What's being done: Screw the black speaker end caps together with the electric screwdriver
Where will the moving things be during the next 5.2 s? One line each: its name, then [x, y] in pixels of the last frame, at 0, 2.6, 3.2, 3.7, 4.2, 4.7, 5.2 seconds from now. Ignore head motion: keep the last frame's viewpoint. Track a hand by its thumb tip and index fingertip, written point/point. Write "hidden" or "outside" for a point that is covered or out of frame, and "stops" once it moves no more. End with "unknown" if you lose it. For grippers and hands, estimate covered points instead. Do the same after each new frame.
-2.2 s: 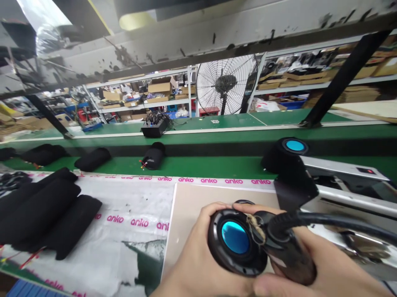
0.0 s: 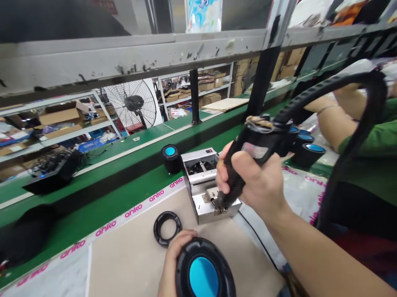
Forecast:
black electric screwdriver: [248, 161] [231, 166] hidden hidden hidden [235, 168] [279, 150]
black cylindrical speaker with blue end: [204, 274] [201, 268] [203, 271] outside [202, 269] stops
left hand: [190, 242]/[194, 237] [194, 237]/[190, 230] outside/[198, 232] outside/[209, 265] outside/[190, 231] outside/[187, 231] outside/[186, 230]
right hand: [226, 151]/[222, 163] [210, 156]/[219, 179] unknown

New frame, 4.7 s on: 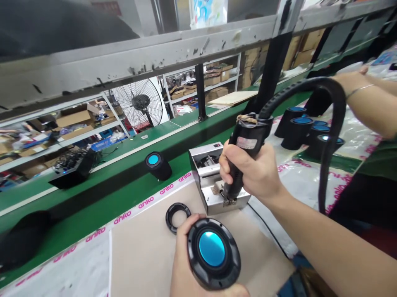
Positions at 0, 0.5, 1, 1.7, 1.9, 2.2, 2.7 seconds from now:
black electric screwdriver: [243, 157] [282, 134] [250, 124] [243, 155] [241, 158] [301, 115] [268, 147]
right hand: [220, 145]/[227, 164] [290, 102]/[253, 132] [248, 101]/[252, 117] [220, 142]/[229, 165] [218, 144]/[225, 164] [296, 80]/[273, 112] [245, 133]/[245, 156]

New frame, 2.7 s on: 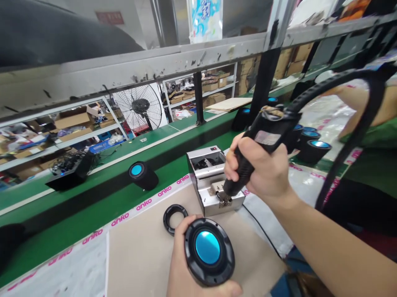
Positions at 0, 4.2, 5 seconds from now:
black electric screwdriver: [256, 150] [214, 211] [172, 218]
black cylindrical speaker with blue end: [208, 249] hidden [76, 205]
black cylindrical speaker with blue end: [142, 175] [110, 190] outside
black plastic end cap ring: [176, 219] [176, 219] [168, 231]
left hand: [226, 282]/[195, 218] [117, 190]/[91, 178] outside/[125, 242]
right hand: [235, 138]/[237, 158] [193, 235]/[191, 205] [176, 233]/[163, 211]

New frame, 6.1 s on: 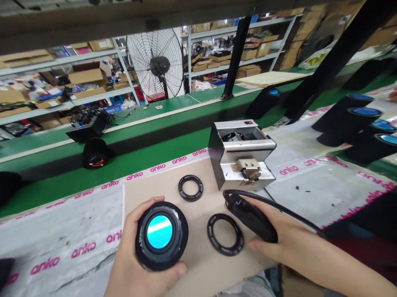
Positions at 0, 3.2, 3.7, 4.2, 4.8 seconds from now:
black electric screwdriver: [253, 218] hidden outside [313, 111] hidden
black cylindrical speaker with blue end: [161, 235] [187, 238] [216, 214] [237, 215] [240, 212]
black plastic end cap ring: [225, 234] [193, 233] [205, 217] [224, 219] [227, 215]
left hand: [181, 251]/[154, 203] [220, 285]/[170, 203] [244, 236]/[202, 186] [265, 240]/[222, 185] [257, 237]/[230, 183]

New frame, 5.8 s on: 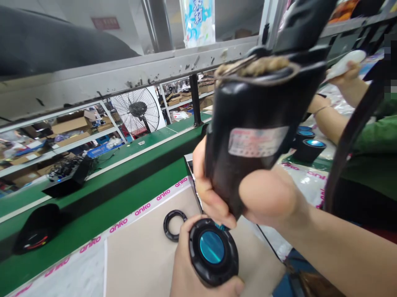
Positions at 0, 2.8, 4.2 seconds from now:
black cylindrical speaker with blue end: [213, 250] [210, 242] [211, 245]
black plastic end cap ring: [213, 251] [211, 243] [212, 246]
left hand: [232, 276]/[206, 220] [235, 269]/[197, 214] [246, 279]/[205, 214]

